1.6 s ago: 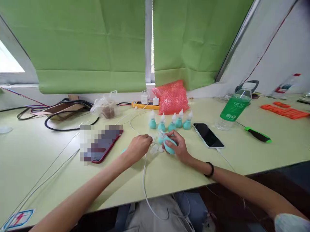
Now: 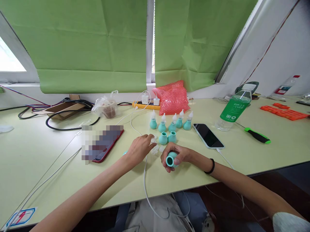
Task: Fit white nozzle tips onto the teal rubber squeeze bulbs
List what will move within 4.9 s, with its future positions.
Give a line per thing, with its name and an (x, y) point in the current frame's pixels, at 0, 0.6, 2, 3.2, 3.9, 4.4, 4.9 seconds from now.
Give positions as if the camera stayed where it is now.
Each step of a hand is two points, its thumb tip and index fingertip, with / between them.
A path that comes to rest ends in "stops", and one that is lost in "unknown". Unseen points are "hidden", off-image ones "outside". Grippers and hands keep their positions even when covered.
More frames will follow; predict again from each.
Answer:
teal rubber squeeze bulb: (171, 159) (197, 148) hidden (182, 134) stops
teal rubber squeeze bulb: (125, 153) (125, 153) (185, 139) (170, 152) (163, 160) (163, 155) (163, 154)
white nozzle tip: hidden hidden (171, 132) (162, 149) (157, 149) (157, 143) (157, 143)
white charging cable: (145, 184) (145, 184) (106, 203) (102, 194) stops
left hand: (156, 143)/(154, 138) (153, 141)/(156, 136) (122, 173)/(121, 179) (149, 142)/(144, 145) (157, 150)/(154, 154) (155, 145)/(156, 151) (155, 146)/(155, 147)
right hand: (176, 164)/(166, 166) (201, 153)/(188, 148) (177, 141)/(175, 138) (161, 155)/(161, 150) (160, 152)/(156, 154) (159, 152)/(158, 149) (159, 151)/(159, 147)

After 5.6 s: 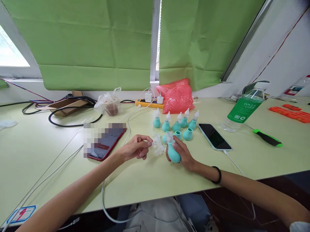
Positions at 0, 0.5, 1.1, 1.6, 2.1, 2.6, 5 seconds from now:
teal rubber squeeze bulb: (174, 153) (168, 157) (166, 168) (171, 160) (204, 136) (197, 145) (190, 144)
teal rubber squeeze bulb: (157, 122) (157, 122) (157, 122) (157, 122) (157, 122) (157, 122) (145, 148)
white nozzle tip: (170, 139) (156, 152) (153, 158) hidden hidden hidden hidden
white nozzle tip: (157, 113) (157, 113) (157, 113) (157, 113) (157, 113) (157, 113) (152, 140)
left hand: (153, 145)/(153, 147) (155, 144)/(154, 154) (158, 148)/(149, 160) (157, 148)/(157, 138) (168, 157)/(159, 131) (156, 140)/(158, 132) (155, 146)/(153, 144)
right hand: (172, 145)/(169, 149) (160, 161)/(164, 162) (162, 174)/(164, 172) (168, 164)/(166, 161) (193, 135)/(193, 133) (189, 141)/(189, 136) unknown

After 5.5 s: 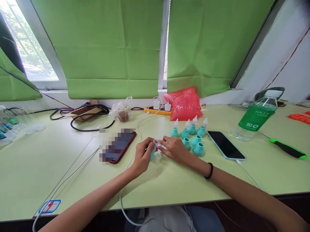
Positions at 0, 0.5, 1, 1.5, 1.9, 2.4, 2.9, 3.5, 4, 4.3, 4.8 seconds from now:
teal rubber squeeze bulb: (152, 154) (156, 154) (165, 152) (167, 153) (166, 154) (167, 153) (167, 154) (166, 154) (168, 152) (171, 149) (170, 151)
white nozzle tip: (156, 144) (158, 142) (161, 140) (162, 142) (161, 142) (162, 141) (162, 142) (162, 142) (163, 140) (167, 136) (167, 138)
left hand: (154, 143)/(159, 146) (157, 141)/(154, 143) (159, 142)/(159, 140) (159, 144)/(161, 144) (158, 147)/(159, 148) (158, 140)/(158, 145) (160, 143)/(161, 144) (159, 146)/(160, 144) (158, 140)/(160, 143) (155, 137)/(156, 139) (157, 144)/(156, 140)
right hand: (159, 145)/(159, 143) (160, 151)/(159, 142) (162, 148)/(162, 140) (163, 151)/(164, 144) (162, 152)/(163, 145) (164, 147)/(164, 142) (164, 150)/(164, 143) (163, 148)/(164, 143) (164, 148)/(163, 142) (168, 144)/(167, 139) (168, 146)/(167, 139)

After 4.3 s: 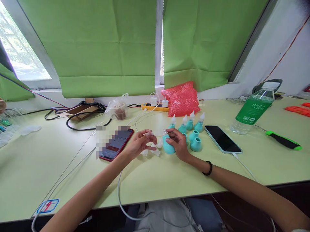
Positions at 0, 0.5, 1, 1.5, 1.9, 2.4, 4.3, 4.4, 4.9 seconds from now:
teal rubber squeeze bulb: (169, 145) (168, 147) (167, 147) (165, 146) (161, 151) (161, 151) (162, 127) stops
teal rubber squeeze bulb: (182, 130) (182, 130) (182, 130) (182, 130) (182, 130) (182, 130) (182, 130) (182, 130) (187, 118)
white nozzle tip: (165, 133) (164, 134) (163, 134) (160, 135) (152, 146) (151, 148) hidden hidden hidden
white nozzle tip: (185, 120) (185, 120) (185, 120) (185, 120) (185, 120) (185, 120) hidden hidden (193, 106)
left hand: (152, 134)/(153, 136) (155, 140)/(154, 137) (153, 139)/(153, 137) (154, 141)/(155, 136) (152, 136)/(154, 143) (156, 140)/(148, 149) (165, 158)/(165, 140) (163, 151)/(163, 140) (154, 139)/(155, 134)
right hand: (165, 140)/(165, 135) (165, 142)/(165, 135) (164, 143)/(163, 135) (162, 144)/(161, 134) (155, 154)/(157, 151) (154, 155)/(155, 152) (178, 121)/(176, 117) (181, 124)/(178, 120) (190, 113)/(190, 104)

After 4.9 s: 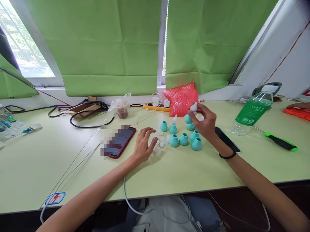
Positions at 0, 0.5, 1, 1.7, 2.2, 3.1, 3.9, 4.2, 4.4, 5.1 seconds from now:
teal rubber squeeze bulb: (188, 118) (171, 155) (178, 147) (172, 150) (170, 150) (170, 152) (171, 147) (170, 153) (169, 155) (174, 150)
white nozzle tip: (194, 107) (164, 153) (173, 142) (167, 145) (163, 144) (163, 145) (162, 140) (159, 151) hidden hidden
left hand: (156, 138)/(157, 133) (164, 148)/(155, 157) (158, 137)/(155, 138) (164, 148)/(168, 142) (162, 147)/(164, 146) (162, 150)/(159, 151) (154, 138)/(157, 136) (165, 150)/(160, 149) (163, 149)/(157, 154) (158, 137)/(154, 145)
right hand: (191, 114)/(192, 105) (162, 158)/(161, 153) (171, 146)/(168, 144) (165, 151)/(160, 145) (165, 150)/(161, 141) (165, 152)/(161, 142) (165, 147)/(162, 137) (161, 155)/(160, 149) (159, 158)/(161, 158) (167, 154)/(167, 149)

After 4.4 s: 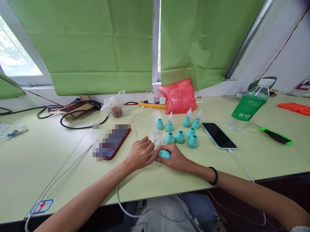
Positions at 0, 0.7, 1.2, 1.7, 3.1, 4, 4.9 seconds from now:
teal rubber squeeze bulb: (165, 154) (170, 149) (189, 116) (180, 124) (176, 126) stops
teal rubber squeeze bulb: (169, 127) (169, 127) (169, 127) (169, 127) (165, 153) hidden (167, 147)
white nozzle tip: (170, 117) (170, 117) (170, 117) (170, 117) (154, 148) (152, 164) (157, 140)
left hand: (158, 148)/(152, 154) (153, 136)/(149, 144) (161, 152)/(163, 137) (159, 149)/(159, 134) (155, 137)/(149, 153) (146, 137)/(150, 137) (155, 144)/(160, 139)
right hand: (155, 158)/(157, 158) (162, 153)/(162, 149) (188, 115)/(183, 109) (177, 124)/(176, 122) (156, 154)/(153, 149) (153, 166)/(147, 159) (161, 148)/(159, 141)

